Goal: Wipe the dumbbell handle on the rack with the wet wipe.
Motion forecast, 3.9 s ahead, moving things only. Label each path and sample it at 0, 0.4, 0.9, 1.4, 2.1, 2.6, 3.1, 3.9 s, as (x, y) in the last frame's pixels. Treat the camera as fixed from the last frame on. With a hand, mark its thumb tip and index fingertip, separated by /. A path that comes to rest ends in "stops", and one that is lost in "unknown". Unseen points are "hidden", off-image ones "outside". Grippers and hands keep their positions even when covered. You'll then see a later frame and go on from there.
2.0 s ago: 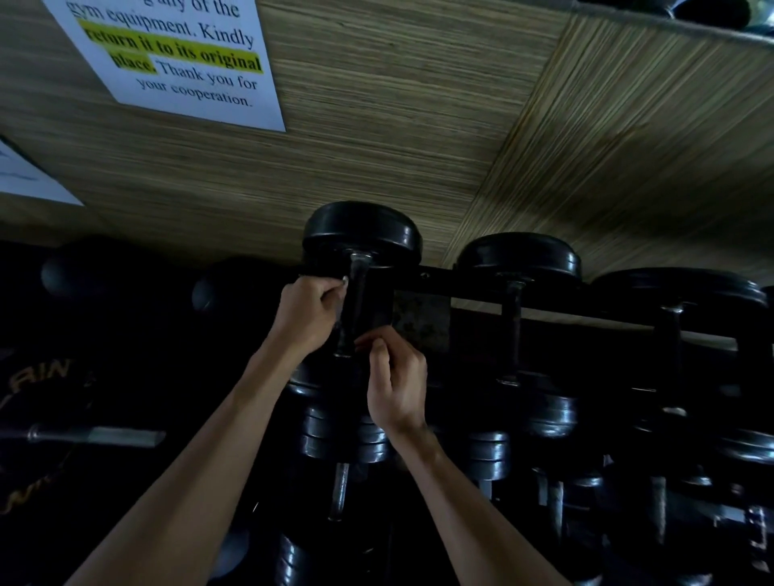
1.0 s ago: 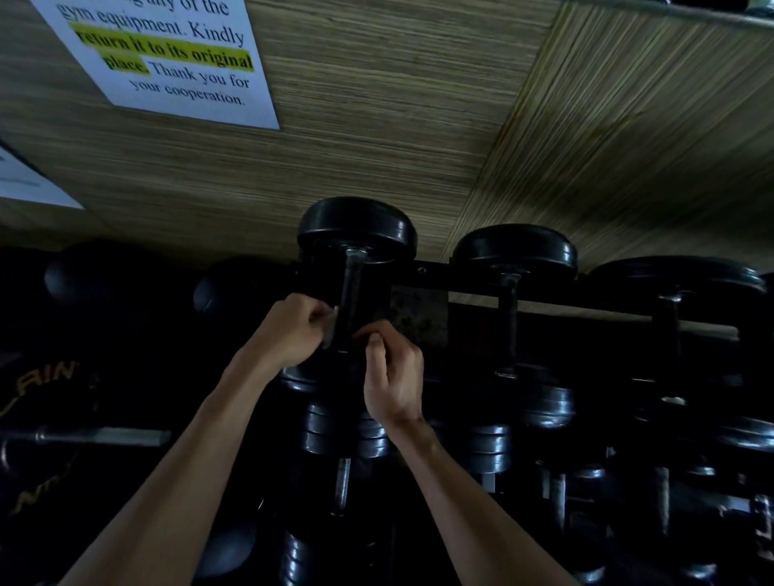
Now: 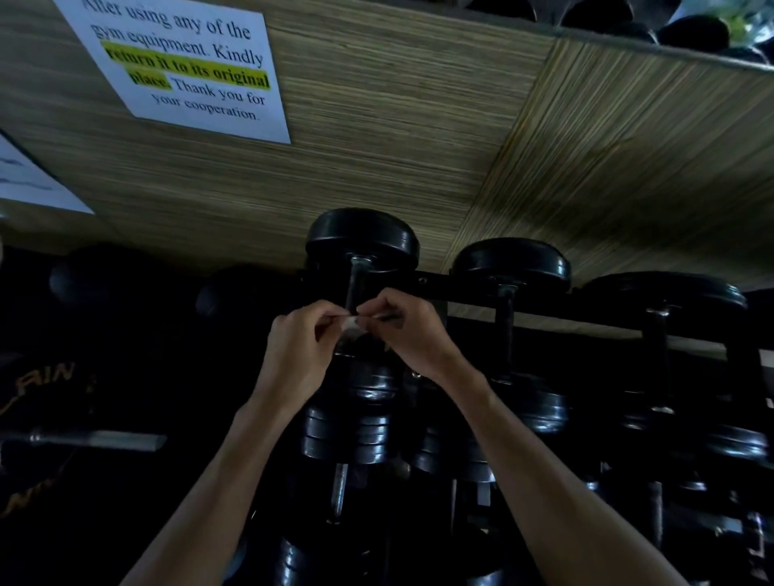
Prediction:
white wet wipe: (352, 325) (355, 265) (348, 290) (344, 320) (340, 300) (338, 323) (338, 334) (392, 374)
left hand: (345, 322)/(351, 315) (310, 313)/(321, 308) (303, 324)/(325, 321) (301, 326)/(323, 324) (298, 325)/(320, 323) (298, 327)/(319, 323) (294, 329)/(317, 326) (312, 362)/(315, 343)
right hand: (362, 320)/(365, 312) (375, 269)/(367, 254) (361, 296)/(345, 286) (349, 354)/(345, 319) (356, 313)/(344, 294) (352, 333)/(339, 320) (349, 333)/(335, 324) (413, 373)/(411, 357)

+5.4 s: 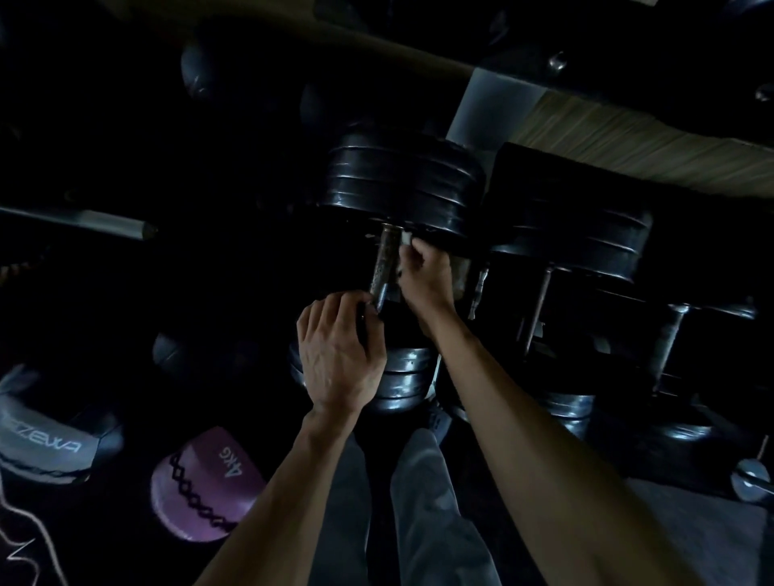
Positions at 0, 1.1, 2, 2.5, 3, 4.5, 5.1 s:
white wet wipe: (406, 240) (393, 291) (393, 259) (382, 297) (382, 299) (379, 241) (378, 256)
left hand: (367, 308)/(370, 302) (365, 312)/(368, 308) (367, 311)/(371, 314) (368, 310)/(372, 316) (386, 317)/(386, 271) (376, 242)/(378, 257) (374, 252)/(383, 263)
right hand: (406, 247)/(405, 269) (397, 280)/(392, 303) (392, 269)/(388, 290) (383, 290)/(383, 317) (390, 302)/(383, 293) (403, 321)/(388, 329) (405, 321)/(390, 334)

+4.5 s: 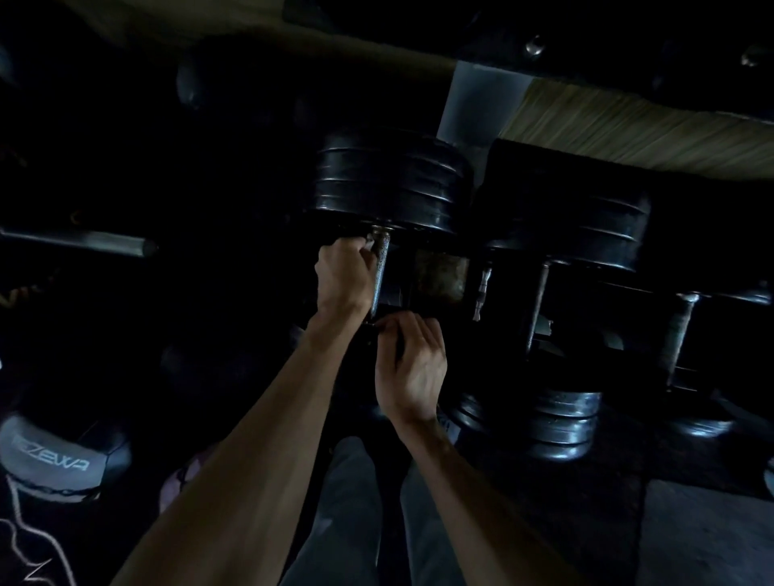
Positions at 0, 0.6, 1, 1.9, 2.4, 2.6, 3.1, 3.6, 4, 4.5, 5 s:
white wet wipe: (369, 243) (368, 259) (367, 250) (362, 279) (364, 283) (364, 271) hidden hidden hidden (452, 333) (599, 336)
left hand: (366, 244)/(369, 259) (364, 255)/(374, 265) (365, 245)/(361, 266) (362, 273)/(362, 295) (362, 280)/(366, 287) (362, 271)/(366, 275) (370, 279)/(375, 284) (376, 273)/(379, 269) (369, 305)/(371, 305) (441, 327)/(454, 323) (542, 353)/(536, 350)
right hand: (396, 323)/(381, 332) (397, 323)/(383, 337) (397, 324)/(380, 330) (414, 324)/(411, 313) (416, 330)/(408, 321) (416, 332)/(405, 325) (416, 334)/(405, 327) (414, 335)/(402, 329) (408, 331)/(400, 327) (447, 345)/(458, 345) (608, 322)/(594, 336)

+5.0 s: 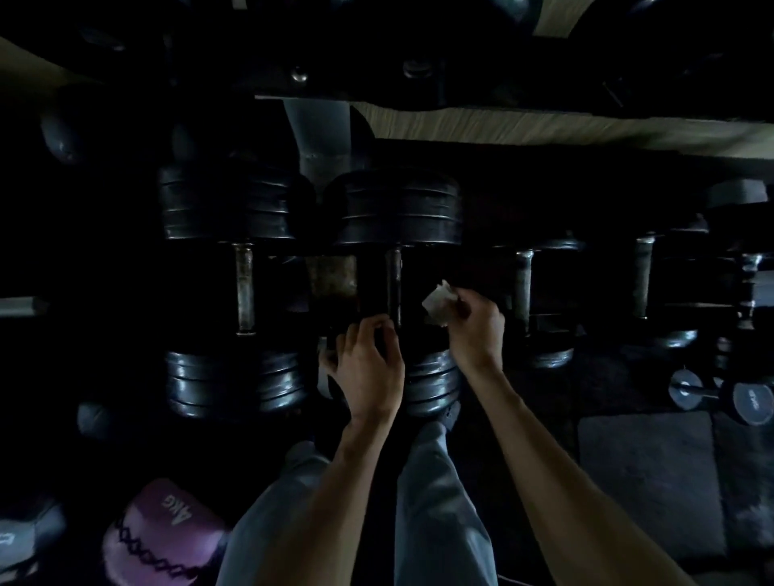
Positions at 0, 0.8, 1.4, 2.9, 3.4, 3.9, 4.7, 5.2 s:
white wet wipe: (439, 302) (406, 302) (408, 283) (409, 277) (403, 304) (409, 294) (409, 267) (408, 258)
right hand: (443, 289)/(437, 303) (397, 303)/(401, 321) (406, 285)/(405, 300) (416, 285)/(415, 300) (401, 295)/(404, 302) (407, 287)/(411, 291) (411, 267)/(403, 287) (414, 256)/(405, 268)

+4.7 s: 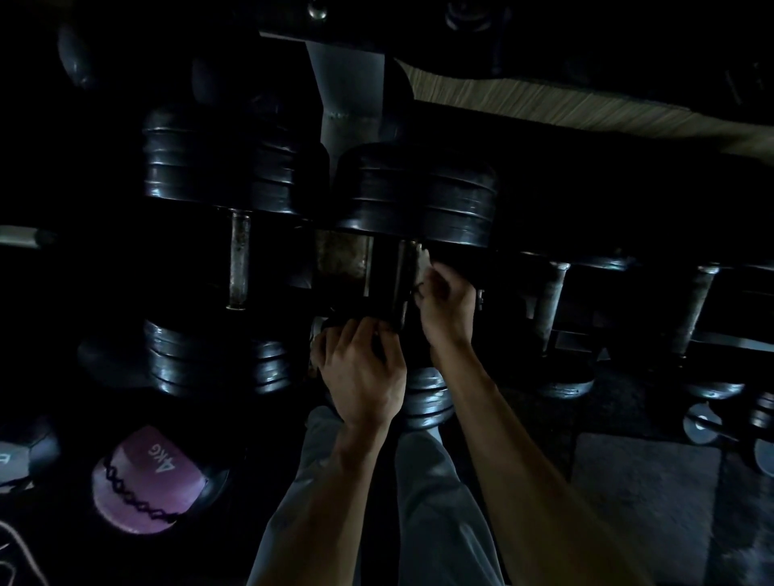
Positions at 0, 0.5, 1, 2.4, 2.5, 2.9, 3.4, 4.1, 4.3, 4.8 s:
white wet wipe: (422, 262) (422, 253) (418, 312) (411, 260) (412, 268) (395, 273) (387, 282) (386, 295) (386, 293) (382, 299)
left hand: (380, 330)/(389, 339) (381, 329)/(392, 332) (418, 322)/(417, 308) (403, 269)/(413, 256) (405, 274)/(416, 261) (385, 282)/(393, 278) (386, 291)/(384, 282) (384, 295)/(377, 298) (381, 296)/(380, 303) (380, 305)/(389, 309)
right hand: (425, 263)/(412, 284) (430, 252)/(417, 264) (437, 314)/(427, 307) (445, 343)/(423, 339) stops

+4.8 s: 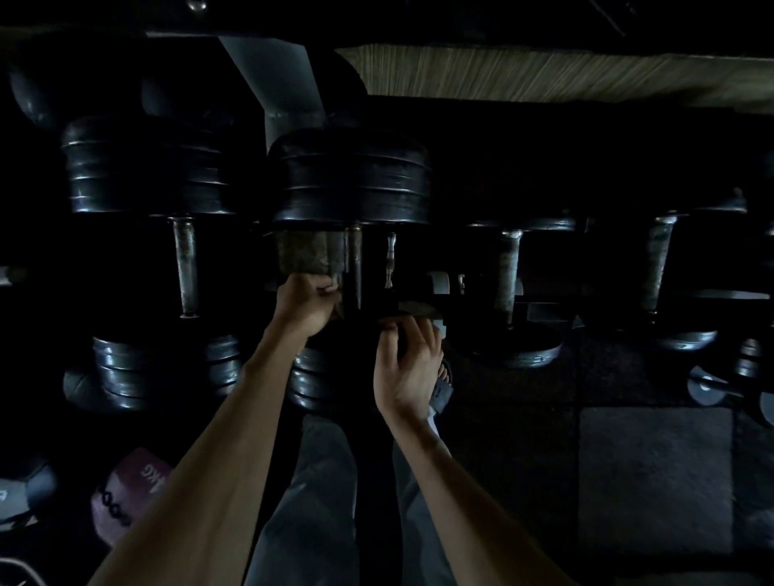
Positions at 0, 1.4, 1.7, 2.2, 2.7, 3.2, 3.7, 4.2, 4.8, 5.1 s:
white wet wipe: (335, 290) (555, 322) (538, 298) (525, 291) (526, 257) (527, 263) (530, 253) (521, 263) (519, 261) (514, 300)
left hand: (334, 296)/(344, 299) (488, 330)/(487, 322) (491, 299)/(492, 315) (489, 309)/(494, 307) (488, 309)/(491, 310) (490, 310)/(492, 311) (492, 311)/(492, 309) (490, 314)/(492, 316) (491, 314)/(495, 318) (490, 309)/(489, 318)
right hand: (394, 326)/(380, 328) (548, 323)/(554, 320) (538, 304)/(533, 309) (523, 280)/(521, 309) (527, 251)/(524, 277) (533, 264)/(530, 284) (533, 249)/(533, 275) (524, 267)/(516, 288) (528, 258)/(519, 285) (519, 301)/(518, 325)

